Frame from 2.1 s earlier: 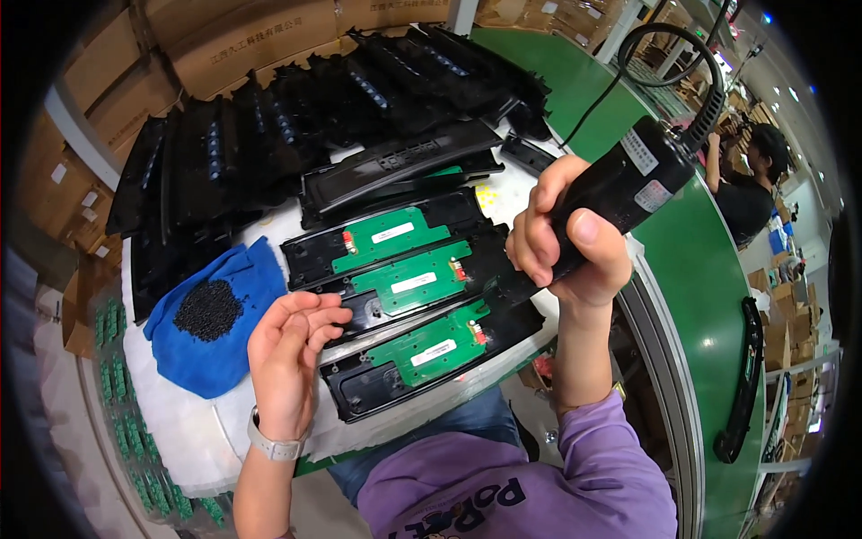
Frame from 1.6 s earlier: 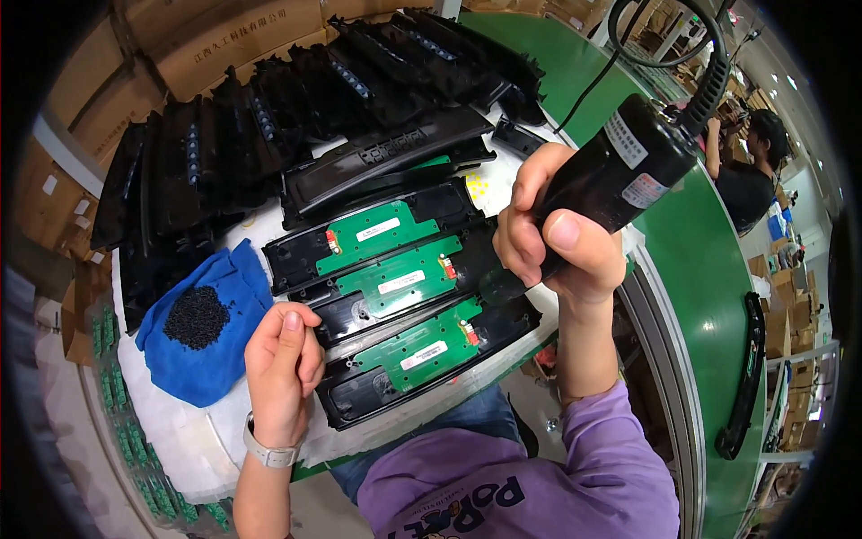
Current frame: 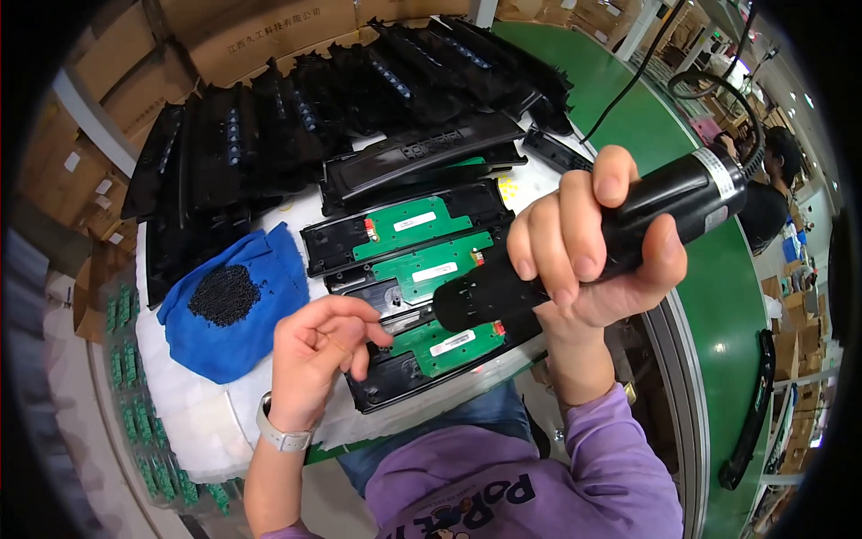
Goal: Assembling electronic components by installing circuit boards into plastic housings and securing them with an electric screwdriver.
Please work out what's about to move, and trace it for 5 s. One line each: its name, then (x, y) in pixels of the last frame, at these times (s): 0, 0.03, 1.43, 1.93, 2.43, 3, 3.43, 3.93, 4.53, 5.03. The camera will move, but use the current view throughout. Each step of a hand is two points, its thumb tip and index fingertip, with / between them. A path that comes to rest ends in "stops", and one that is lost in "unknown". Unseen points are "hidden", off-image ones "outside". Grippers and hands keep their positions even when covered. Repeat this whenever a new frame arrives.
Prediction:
black electric screwdriver: (593, 243) (587, 243) (562, 272) (538, 260) (548, 264) (576, 272) (627, 266) (613, 299) (681, 235) (586, 235)
black housing with circuit board: (444, 353) (444, 353) (444, 353) (444, 353) (444, 353) (444, 353) (444, 353) (447, 338) (467, 305) (440, 269)
left hand: (359, 323)/(373, 313) (362, 328)/(375, 317) (401, 369)/(398, 353) (396, 356)/(393, 346) (376, 331)/(383, 328) (288, 286)/(306, 289) (249, 295)/(243, 289) (426, 401)/(420, 361) (416, 348)/(417, 329) (355, 311)/(329, 284)
right hand: (681, 229)/(617, 185) (675, 226)/(610, 184) (638, 234)/(579, 216) (614, 197)/(563, 191) (642, 231)/(575, 207) (657, 256)/(588, 219) (602, 309)/(568, 257) (542, 364)/(544, 307) (658, 259)/(636, 202) (542, 230)/(560, 191)

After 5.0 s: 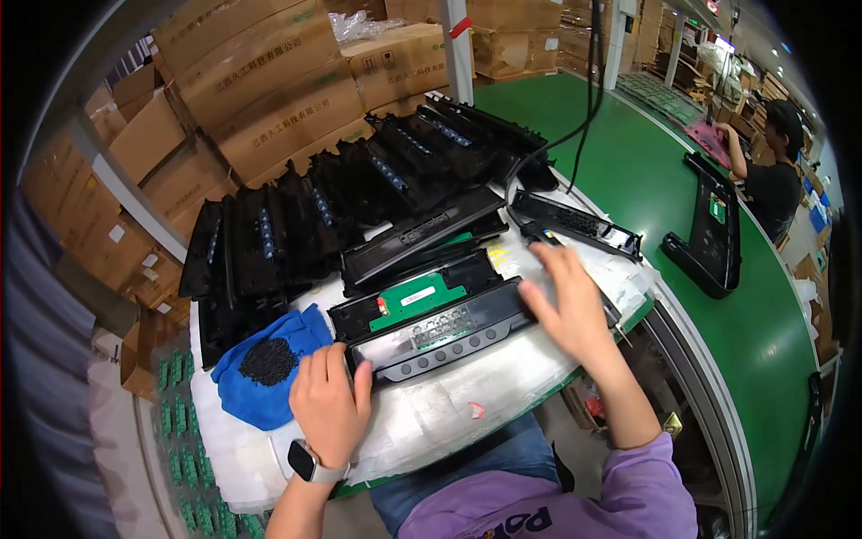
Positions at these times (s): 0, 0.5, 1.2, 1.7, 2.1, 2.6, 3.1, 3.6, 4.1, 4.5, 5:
black housing with circuit board: (442, 333) (429, 343) (419, 293) (419, 293) (414, 300) (414, 306) (402, 306) (370, 339) (448, 365) (641, 378) (724, 269)
black housing with circuit board: (434, 349) (432, 362) (424, 312) (424, 312) (423, 315) (427, 318) (419, 316) hidden hidden hidden hidden
stack of black housings: (424, 236) (424, 236) (403, 240) (418, 245) (417, 248) (414, 250) (332, 219) (388, 303) (448, 328) (674, 340) (736, 254)
left hand: (374, 371)/(352, 349) (373, 399)/(342, 365) (415, 369)/(406, 352) (448, 338)/(460, 322) (448, 326)/(469, 321) (444, 319)/(474, 323) (452, 326)/(468, 320) (454, 331)/(466, 317) (440, 356)/(456, 335) (607, 335)/(609, 326) (711, 239)/(713, 243)
right hand: (531, 287)/(542, 249) (495, 334)/(504, 289) (427, 230)/(418, 207) (405, 272)/(406, 230) (406, 276)/(401, 236) (423, 277)/(392, 245) (374, 249)/(347, 171) (393, 320)/(376, 287) (387, 334)/(374, 292) (595, 261)/(564, 226) (715, 206)/(706, 205)

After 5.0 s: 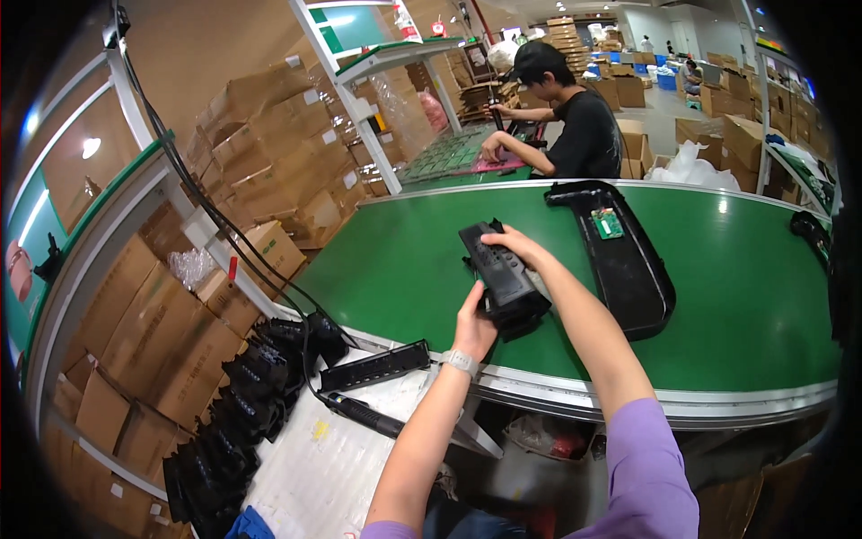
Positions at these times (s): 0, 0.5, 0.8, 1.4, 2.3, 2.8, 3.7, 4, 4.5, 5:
black housing with circuit board: (501, 299) (512, 285) (500, 297) (398, 413) stops
stack of black housings: (505, 274) (533, 263) (517, 281) (412, 399) stops
black housing with blue buttons: hidden hidden hidden hidden (279, 492) (314, 518) (318, 513) (315, 519) (325, 525) (333, 525)
black housing with blue buttons: hidden hidden hidden hidden (276, 455) (301, 487) (301, 496) (300, 499) (309, 503) (320, 508)
black housing with blue buttons: hidden hidden hidden hidden hidden (237, 414) (242, 400) (242, 401) (282, 480) (284, 498)
left hand: (477, 284)/(494, 277) (454, 344)/(468, 337) (360, 463)/(365, 456) outside outside outside outside/(308, 528) outside/(307, 533) outside outside
right hand: (479, 240)/(482, 241) (499, 238)/(508, 226) (492, 253)/(497, 228) (264, 419)/(246, 401) (315, 476)/(310, 466) (333, 474)/(314, 469) (270, 418)/(262, 409) (264, 406)/(260, 404) (319, 456)/(311, 450) (302, 473)/(288, 463)

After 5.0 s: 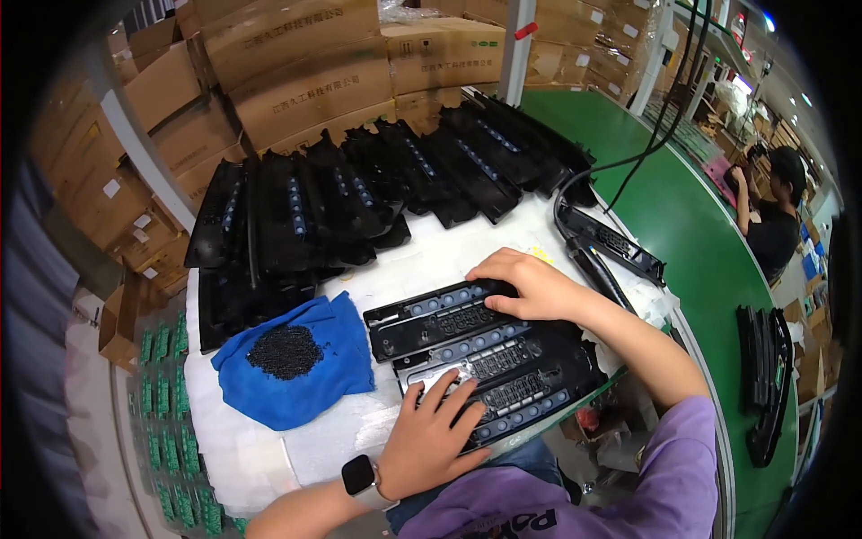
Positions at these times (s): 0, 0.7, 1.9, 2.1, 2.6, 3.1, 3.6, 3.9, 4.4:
black housing with blue buttons: (492, 146) (487, 146) (428, 266) (437, 267) (444, 265) stops
bunch of green circuit boards: hidden hidden hidden (213, 527) (235, 507) (227, 511) (213, 505) (177, 502) (174, 509)
left hand: (486, 451)/(479, 408) (454, 408)/(438, 374) (420, 386)/(399, 354) (251, 410)/(238, 395) (255, 495)/(222, 499) (246, 504)/(229, 510) (229, 509)/(210, 508) (194, 507)/(176, 507) (196, 510)/(180, 509)
right hand: (491, 298)/(475, 273) (447, 157)/(454, 157) (493, 268)/(480, 254) (505, 275)/(489, 257) (430, 385)/(403, 373) (423, 442)/(399, 437) (409, 506)/(391, 503) (385, 512)/(363, 509) (346, 507)/(326, 498)

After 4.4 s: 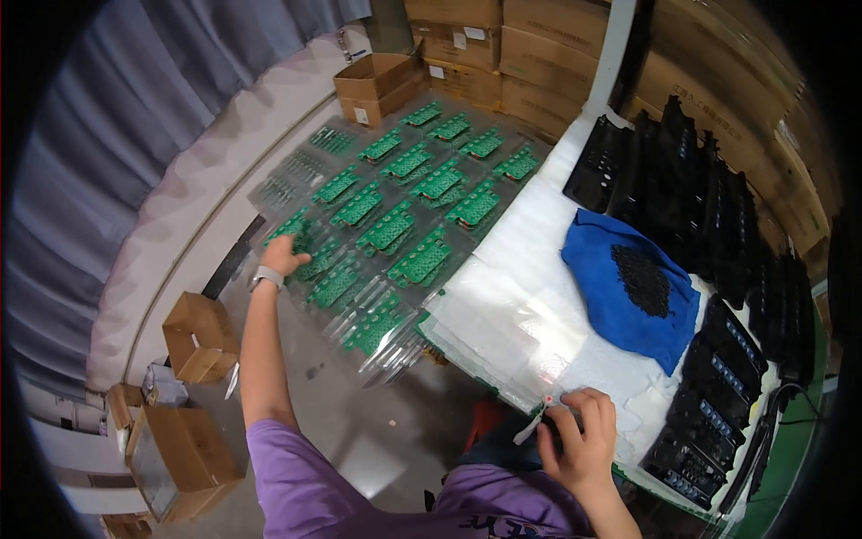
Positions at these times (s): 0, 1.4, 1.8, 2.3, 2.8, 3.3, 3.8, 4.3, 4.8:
green circuit board: hidden hidden (657, 343) (730, 419) (732, 395) (718, 381) (705, 375) (715, 374) (715, 374)
green circuit board: hidden hidden hidden hidden (719, 372) (698, 354) (697, 351) (660, 317) (699, 313)
bunch of green circuit boards: (290, 236) (295, 170) (706, 405) (717, 470) (725, 382) (706, 359) (702, 357) (710, 354) (713, 368)
left hand: (307, 257)/(292, 241) (299, 211)/(288, 203) (626, 398)/(648, 378) (714, 477)/(731, 463) (725, 388)/(718, 390) (707, 356)/(703, 352) (706, 356)/(702, 350) (677, 303)/(685, 305) (677, 279)/(693, 284)
right hand: (550, 429)/(558, 410) (519, 423)/(541, 406) (646, 456)/(692, 388) (737, 468)/(735, 440) (748, 419)/(756, 411) (729, 402)/(735, 391) (716, 407)/(727, 392) (710, 388)/(714, 389) (738, 357)/(731, 357)

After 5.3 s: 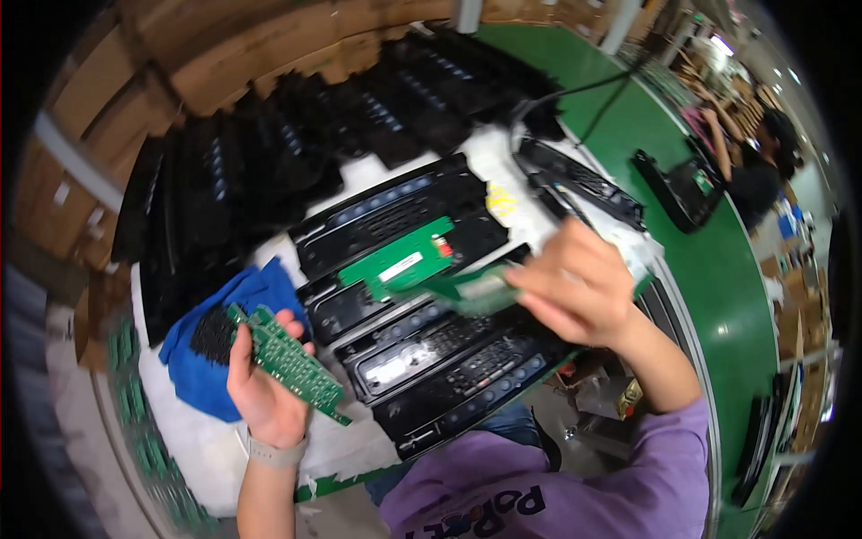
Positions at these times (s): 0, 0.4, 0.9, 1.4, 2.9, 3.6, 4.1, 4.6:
green circuit board: (465, 290) (441, 319) (439, 323) (439, 321) (438, 309) stops
green circuit board: hidden (303, 359) (305, 361) (312, 357) (316, 349) (419, 385) (509, 372) (494, 390)
bunch of green circuit boards: (290, 361) (292, 366) (295, 367) (302, 364) (304, 359) (387, 401) (412, 516) (469, 478)
left hand: (235, 328)/(263, 311) (240, 332)/(260, 316) (244, 336)/(261, 318) (255, 331)/(276, 316) (239, 315)/(289, 289) (323, 327)/(369, 313) (387, 466)/(405, 484) (491, 454)/(483, 453)
right hand: (522, 287)/(519, 271) (495, 329)/(483, 311) (495, 343)/(485, 318) (494, 329)/(491, 314) (478, 331)/(461, 318) (457, 391)/(448, 379) (529, 354)/(514, 347) (506, 378)/(494, 367)

